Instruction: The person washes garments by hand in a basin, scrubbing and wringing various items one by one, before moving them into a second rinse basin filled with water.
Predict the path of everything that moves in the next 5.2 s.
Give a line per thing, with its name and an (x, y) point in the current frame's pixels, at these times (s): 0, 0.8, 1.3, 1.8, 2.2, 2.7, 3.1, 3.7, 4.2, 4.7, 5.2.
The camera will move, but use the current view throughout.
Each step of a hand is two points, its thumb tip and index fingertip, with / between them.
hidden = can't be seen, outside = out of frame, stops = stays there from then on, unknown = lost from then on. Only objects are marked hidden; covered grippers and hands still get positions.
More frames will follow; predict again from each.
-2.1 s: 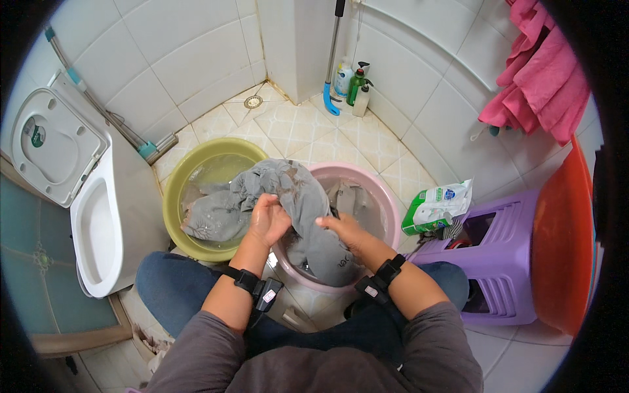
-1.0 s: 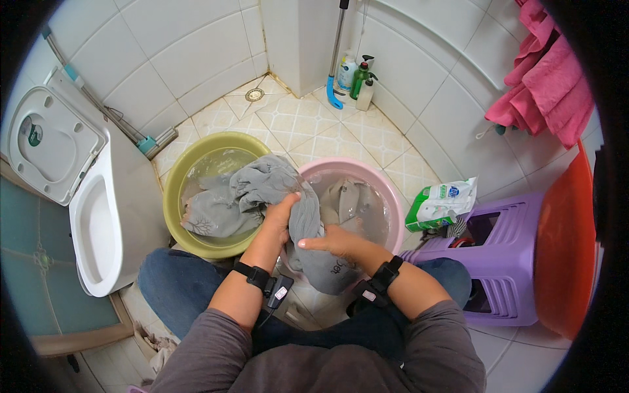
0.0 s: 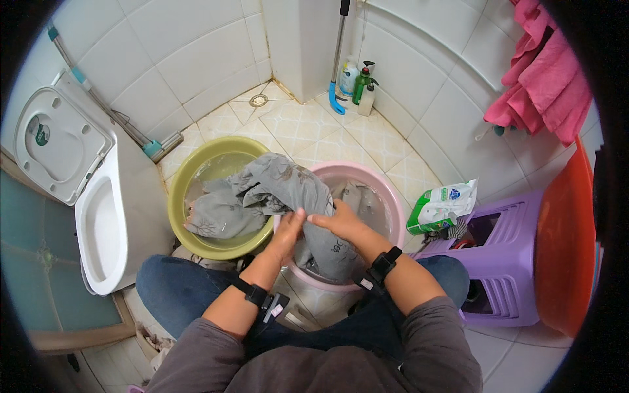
grey and beige printed cloth with lace trim: (290, 196) (281, 204) (276, 209) (295, 211) (286, 195) (287, 193) (265, 198) (269, 218) (288, 212) (264, 221) (290, 204)
left hand: (304, 213)/(303, 212) (273, 200)/(296, 183) (254, 186)/(286, 169) (296, 186)/(301, 183) (316, 207)/(301, 209) (316, 203)/(302, 203) (274, 189)/(263, 185) (279, 222)/(266, 227) (300, 238)/(306, 234) (323, 232)/(322, 223) (268, 194)/(286, 178)
right hand: (310, 220)/(322, 207) (329, 173)/(308, 186) (311, 189)/(287, 204) (306, 247)/(299, 235) (301, 260)/(321, 251) (302, 257)/(322, 246) (281, 246)/(301, 222) (292, 255)/(307, 241) (313, 206)/(319, 211) (281, 224)/(280, 199) (359, 213)/(341, 228)

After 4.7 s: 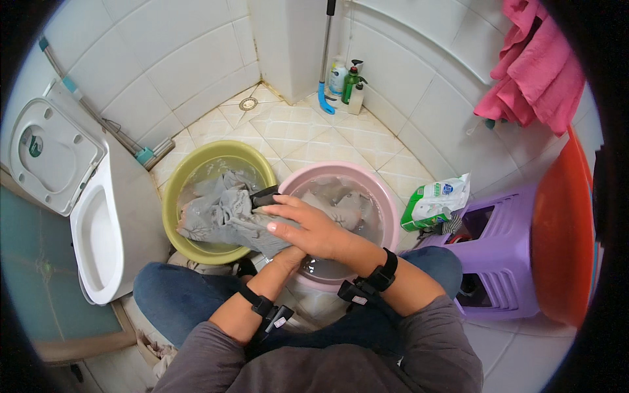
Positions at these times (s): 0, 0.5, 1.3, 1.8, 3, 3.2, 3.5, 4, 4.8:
grey and beige printed cloth with lace trim: (258, 224) (282, 206) (300, 219) (328, 211) (333, 226) (331, 230) (322, 229) (318, 229) (307, 230)
left hand: (317, 233)/(316, 223) (259, 197)/(277, 179) (283, 211)/(297, 201) (329, 215)/(341, 220) (313, 239)/(316, 194) (309, 247)/(317, 215) (296, 257)/(306, 238) (294, 267)/(309, 250) (301, 202)/(315, 217)
right hand: (274, 226)/(272, 202) (352, 212)/(335, 227) (353, 208)/(336, 200) (333, 229)/(337, 206) (376, 217)/(363, 200) (371, 219)/(357, 201) (356, 215)/(342, 202) (347, 210)/(333, 204) (335, 222)/(312, 210)

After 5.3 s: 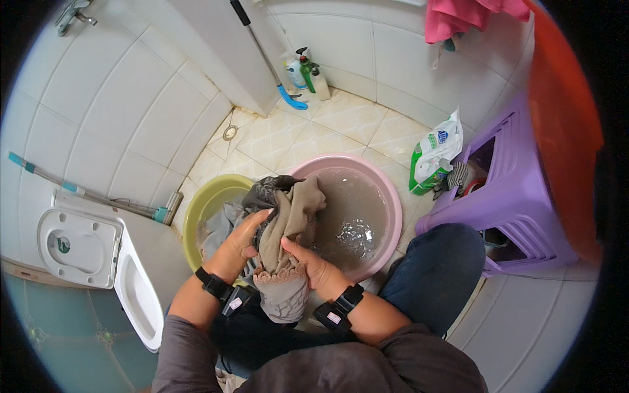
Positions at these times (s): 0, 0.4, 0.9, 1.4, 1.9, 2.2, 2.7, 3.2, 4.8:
grey and beige printed cloth with lace trim: (283, 236) (285, 232) (282, 236) (287, 250) (291, 248) (284, 246) (275, 237) (276, 232) (283, 231)
left hand: (269, 208)/(284, 208) (286, 218)/(290, 209) (285, 213)/(286, 205) (298, 234)/(281, 205) (253, 208)/(280, 222) (269, 202)/(299, 206) (257, 182)/(273, 181) (262, 177)/(266, 175) (256, 177)/(279, 177)
right hand: (284, 242)/(268, 242) (272, 243)/(267, 242) (298, 219)/(301, 209) (297, 224)/(281, 210) (306, 209)/(283, 217) (297, 222)/(276, 225) (289, 225)/(269, 227) (312, 214)/(286, 212) (317, 226)/(289, 225)

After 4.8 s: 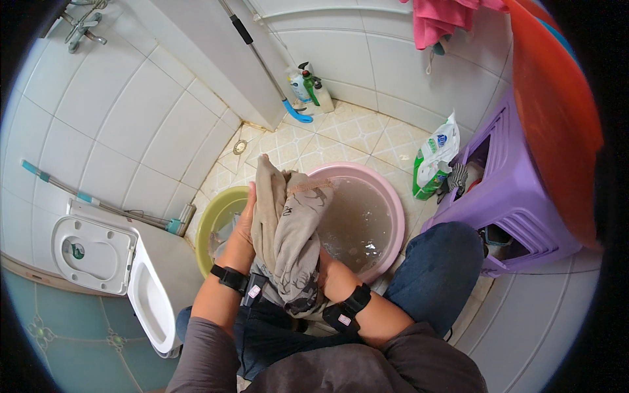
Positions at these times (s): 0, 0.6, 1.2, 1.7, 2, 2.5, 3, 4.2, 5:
grey and beige printed cloth with lace trim: (288, 236) (278, 234) (289, 243) (304, 237) (297, 238) (288, 239) (303, 225) (294, 235) (282, 234)
left hand: (262, 187)/(283, 186) (274, 184)/(269, 181) (289, 194)/(290, 177) (269, 205)/(296, 215) (240, 188)/(283, 181) (279, 179)/(274, 176) (313, 193)/(299, 169) (258, 195)/(287, 194) (262, 176)/(269, 167)
right hand: (319, 230)/(294, 231) (311, 216)/(307, 207) (305, 221)/(291, 227) (329, 217)/(300, 221) (322, 222)/(293, 229) (309, 223)/(290, 225) (293, 227)/(294, 221) (304, 223)/(291, 224) (300, 228)/(284, 231)

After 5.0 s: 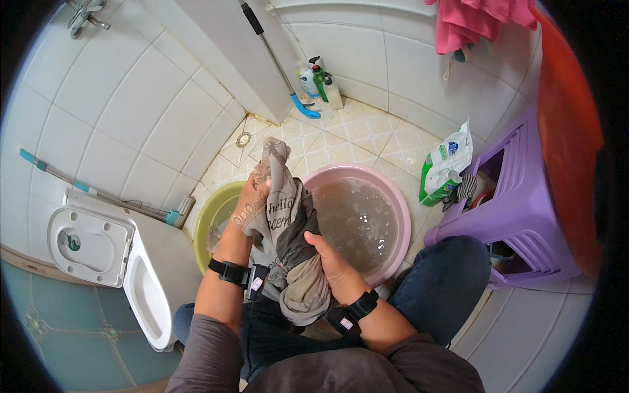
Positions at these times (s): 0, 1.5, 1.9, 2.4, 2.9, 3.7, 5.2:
grey and beige printed cloth with lace trim: (290, 238) (311, 234) (299, 234) (291, 236) (297, 246) (305, 277) (189, 220)
left hand: (272, 175)/(279, 165) (327, 203)/(312, 181) (263, 193)/(292, 199) (258, 201)/(295, 199) (319, 207)/(318, 192) (332, 216)/(332, 204) (164, 232)/(149, 227)
right hand: (310, 233)/(291, 234) (301, 230)/(316, 211) (304, 233)/(299, 219) (308, 241)/(302, 220) (302, 235)/(291, 229) (292, 239)/(301, 226) (194, 187)/(202, 191)

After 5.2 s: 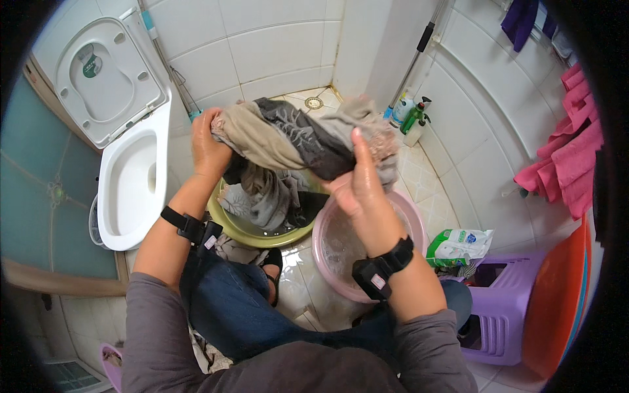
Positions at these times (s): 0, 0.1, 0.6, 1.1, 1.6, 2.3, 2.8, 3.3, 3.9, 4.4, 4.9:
grey and beige printed cloth with lace trim: (290, 145) (278, 153) (267, 190) (260, 186) stops
beige cloth with black patterned panel: (236, 252) (236, 252) (236, 252) (236, 252) (208, 260) (203, 262) (124, 236) (341, 124) (305, 226) (307, 229) (310, 221)
left hand: (234, 132)/(223, 115) (226, 135)/(219, 120) (227, 186)/(227, 165) (198, 152)/(204, 146) (211, 277)/(191, 264) (186, 280)/(177, 272) (105, 232)/(90, 200) (382, 113)/(382, 59) (359, 225)/(359, 204) (259, 226)/(278, 235) (237, 206)/(249, 199)
right hand: (357, 131)/(333, 133) (336, 139)/(314, 145) (311, 192)/(307, 197) (350, 244)/(346, 246) (366, 249)/(362, 252) (371, 258)/(367, 259) (370, 231)/(366, 224) (302, 186)/(329, 134) (372, 222)/(360, 215) (384, 220)/(367, 213) (397, 225)/(382, 215)

